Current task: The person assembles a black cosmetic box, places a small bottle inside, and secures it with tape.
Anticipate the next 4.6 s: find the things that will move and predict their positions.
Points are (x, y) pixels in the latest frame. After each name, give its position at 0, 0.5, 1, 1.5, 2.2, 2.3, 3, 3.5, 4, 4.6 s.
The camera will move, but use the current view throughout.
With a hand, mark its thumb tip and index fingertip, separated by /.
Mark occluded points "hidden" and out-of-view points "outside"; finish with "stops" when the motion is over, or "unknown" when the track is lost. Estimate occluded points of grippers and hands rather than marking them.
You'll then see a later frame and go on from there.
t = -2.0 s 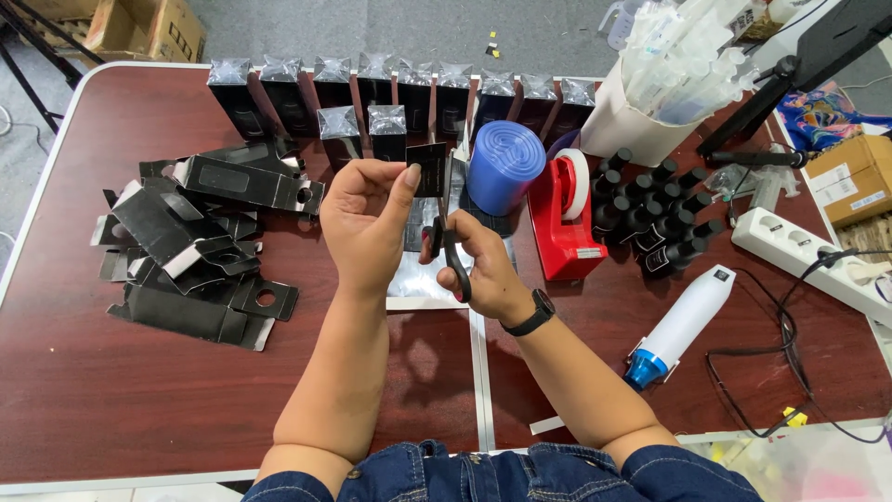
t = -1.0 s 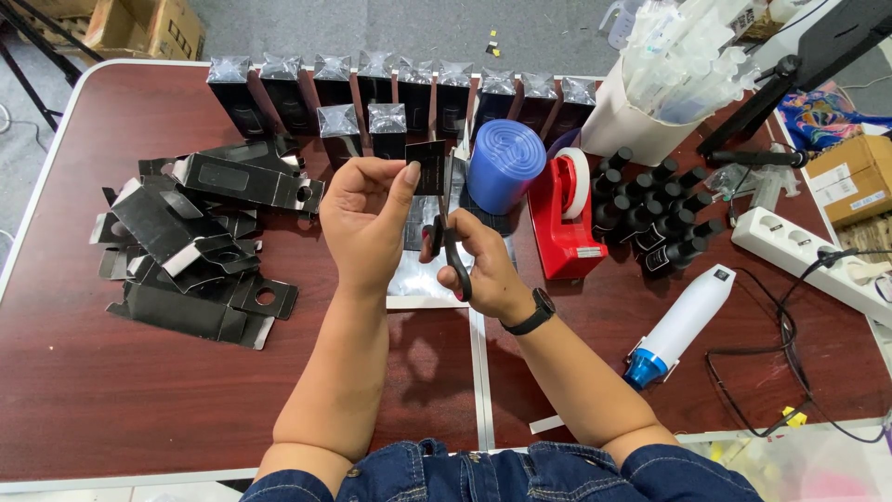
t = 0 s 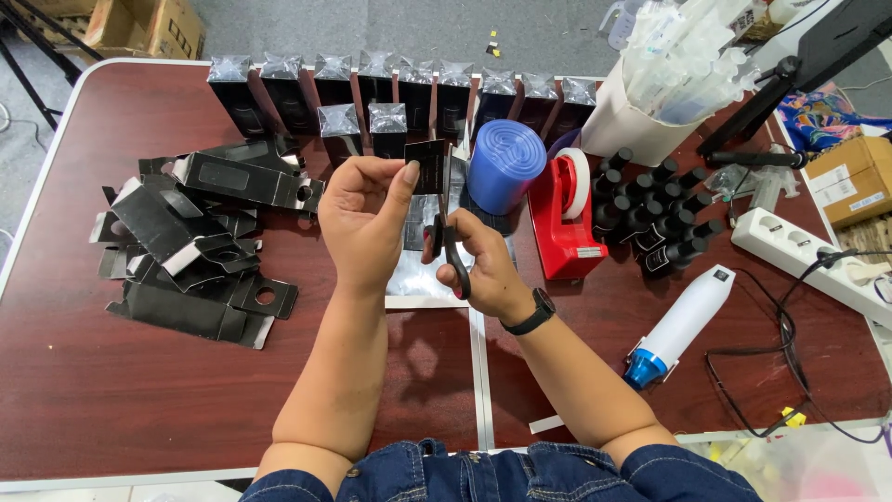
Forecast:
small black label sticker: (425, 167) (422, 166) (419, 166) (418, 165) (416, 164) (417, 164) (415, 163) (414, 162) (413, 161) (302, 216)
scissors with black and red handles: (443, 229) (443, 228) (441, 227) (439, 226) (439, 226) (439, 226) (439, 226) (439, 224) (455, 212) (471, 191)
left hand: (412, 169)/(403, 164) (410, 167)/(401, 163) (409, 165)/(397, 161) (406, 163)/(394, 160) (405, 160)/(393, 159) (405, 161)/(393, 159) (405, 161)/(393, 160) (404, 160)/(393, 159) (402, 158)/(390, 159) (281, 216)/(278, 223)
right hand: (432, 275)/(429, 244) (429, 274)/(429, 245) (425, 269)/(430, 247) (423, 267)/(430, 249) (423, 263)/(429, 249) (422, 263)/(428, 251) (422, 263)/(432, 251) (423, 263)/(433, 252) (434, 256)/(443, 246) (471, 224)/(476, 224)

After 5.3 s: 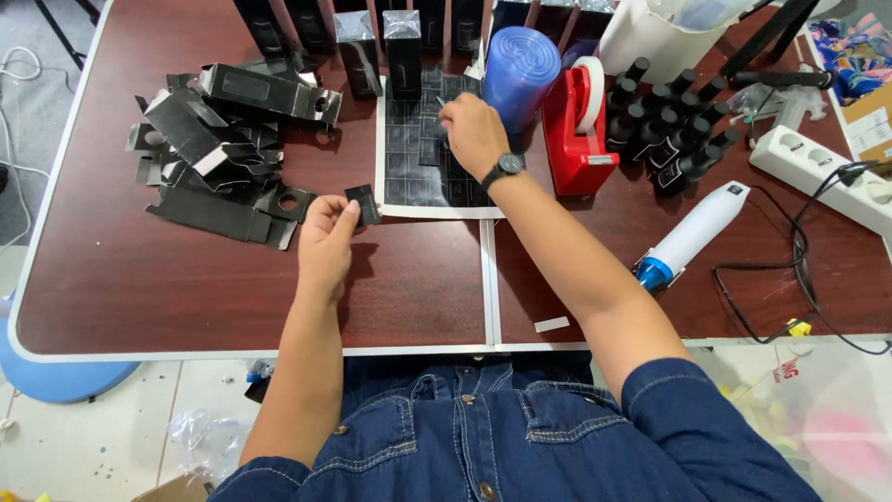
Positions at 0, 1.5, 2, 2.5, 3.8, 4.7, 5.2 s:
small black label sticker: (362, 205) (363, 209) (368, 206) (411, 181) (451, 148) (485, 70) (497, 45)
scissors with black and red handles: (450, 112) (460, 126) (475, 137) stops
left hand: (350, 204)/(351, 209) (353, 210)/(354, 212) (358, 203)/(361, 206) (406, 180)/(398, 179) (441, 148)/(439, 155) (436, 35)/(469, 58) (475, 57)/(470, 49)
right hand: (443, 118)/(441, 118) (423, 182)/(435, 147) (429, 178)/(426, 162) (447, 180)/(431, 156) (476, 209)/(481, 203) (505, 68)/(509, 55) (511, 52)/(523, 44)

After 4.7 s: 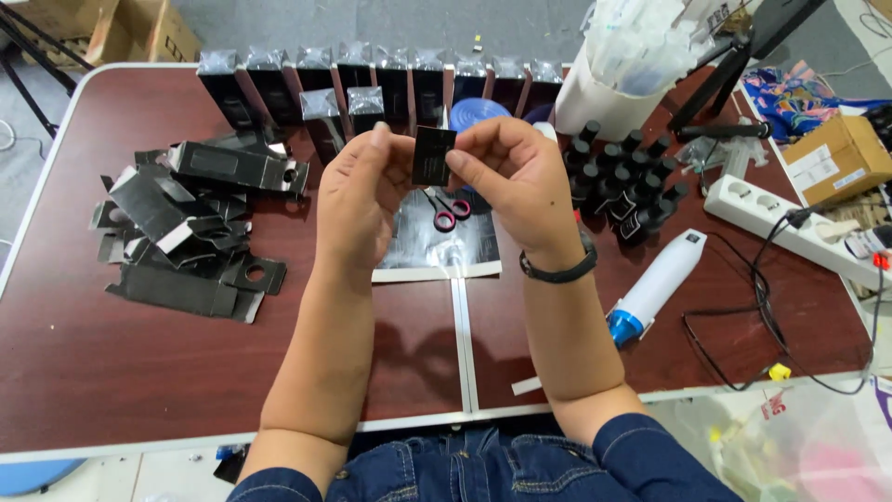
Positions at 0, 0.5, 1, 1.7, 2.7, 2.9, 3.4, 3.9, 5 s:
small black label sticker: (432, 156) (445, 130) (435, 134) (417, 141) (415, 148) (419, 149) (423, 150) (412, 145) (414, 146)
left hand: (383, 128)/(416, 146) (425, 140)/(421, 132) (409, 140)/(409, 126) (424, 140)/(422, 132) (432, 154)/(421, 148) (435, 156)/(429, 151) (440, 160)/(433, 155) (432, 151)/(423, 149) (434, 153)/(424, 150)
right hand: (450, 155)/(454, 143) (458, 137)/(469, 129) (458, 134)/(465, 132) (448, 141)/(447, 138) (435, 151)/(443, 141) (439, 149)/(444, 148) (447, 152)/(447, 155) (446, 148)/(440, 139) (440, 159)/(442, 145)

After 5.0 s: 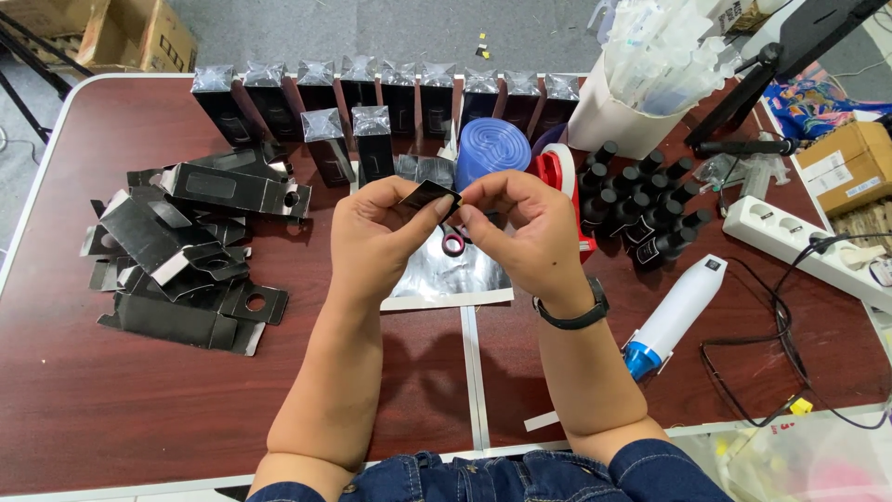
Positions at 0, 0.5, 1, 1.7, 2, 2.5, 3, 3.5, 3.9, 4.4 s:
small black label sticker: (431, 197) (429, 195) (435, 197) (430, 197) (429, 197) (431, 197) (443, 182) (455, 192) (453, 197) (468, 177)
left hand: (452, 204)/(441, 200) (448, 202)/(437, 199) (455, 207)/(444, 204) (448, 201)/(437, 199) (450, 202)/(437, 199) (451, 203)/(439, 200) (449, 188)/(401, 163) (452, 202)/(455, 188) (457, 202)/(453, 192) (449, 197)/(441, 192)
right hand: (459, 213)/(461, 195) (459, 209)/(462, 196) (463, 208)/(464, 202) (473, 199)/(462, 194) (471, 202)/(463, 195) (472, 203)/(464, 198) (468, 194)/(459, 193) (470, 194)/(466, 191) (467, 200)/(465, 198) (479, 185)/(472, 184)

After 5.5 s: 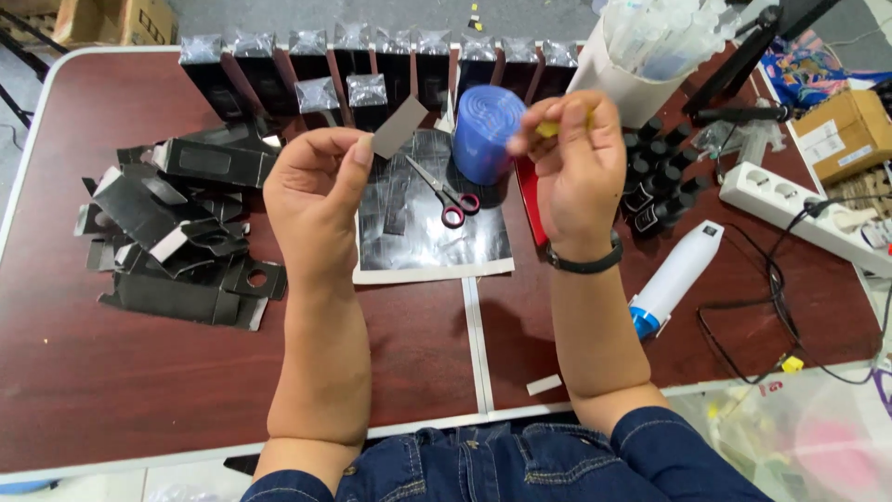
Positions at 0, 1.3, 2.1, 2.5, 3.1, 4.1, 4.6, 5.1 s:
small black label sticker: (399, 127) (416, 217) (414, 208) (431, 181) (426, 215) (486, 303) (474, 204) (527, 142)
left hand: (365, 144)/(362, 140) (388, 223)/(385, 219) (389, 209)/(382, 204) (401, 186)/(399, 186) (406, 217)/(398, 215) (459, 313)/(463, 328) (419, 221)/(438, 233) (449, 162)/(454, 178)
right hand: (575, 104)/(555, 118) (521, 302)/(503, 306) (586, 440)/(602, 428) (548, 393)/(513, 314) (556, 438)/(510, 358) (519, 262)/(502, 276) (498, 180)/(485, 181) (550, 131)/(546, 126)

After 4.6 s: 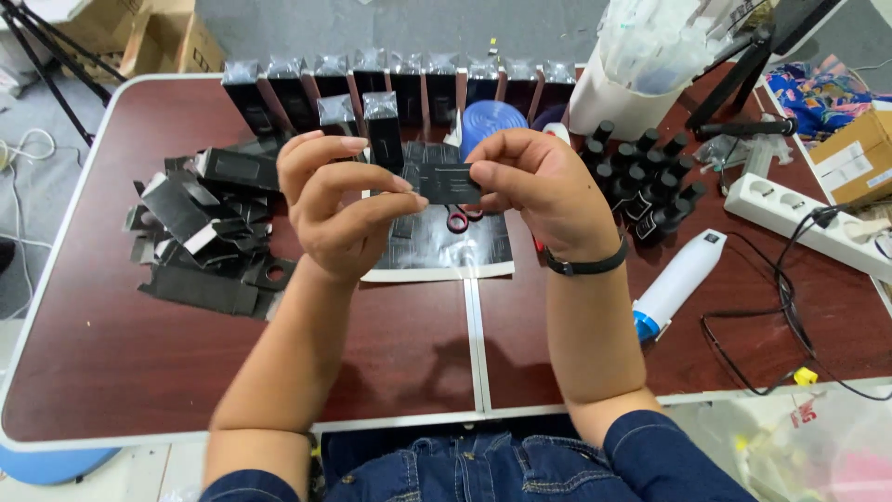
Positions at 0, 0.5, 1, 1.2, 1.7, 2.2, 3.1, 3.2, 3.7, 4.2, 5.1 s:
small black label sticker: (450, 183) (508, 138) (435, 194) (402, 217) (390, 220) (405, 230) (354, 212) (354, 217) (364, 209) (357, 208) (345, 209)
left hand: (397, 189)/(417, 205) (433, 149)/(438, 165) (430, 162)/(431, 127) (420, 163)/(413, 126) (423, 173)/(413, 125) (431, 178)/(428, 137) (379, 178)/(372, 140) (381, 183)/(376, 145) (388, 189)/(373, 148) (382, 187)/(377, 147) (371, 177)/(381, 137)
right hand: (474, 164)/(465, 168) (528, 127)/(525, 124) (449, 181)/(450, 132) (417, 205)/(423, 148) (401, 213)/(409, 163) (407, 217)/(415, 173) (356, 250)/(350, 177) (354, 246)/(345, 181) (364, 205)/(319, 206) (379, 202)/(313, 215) (352, 217)/(348, 175)

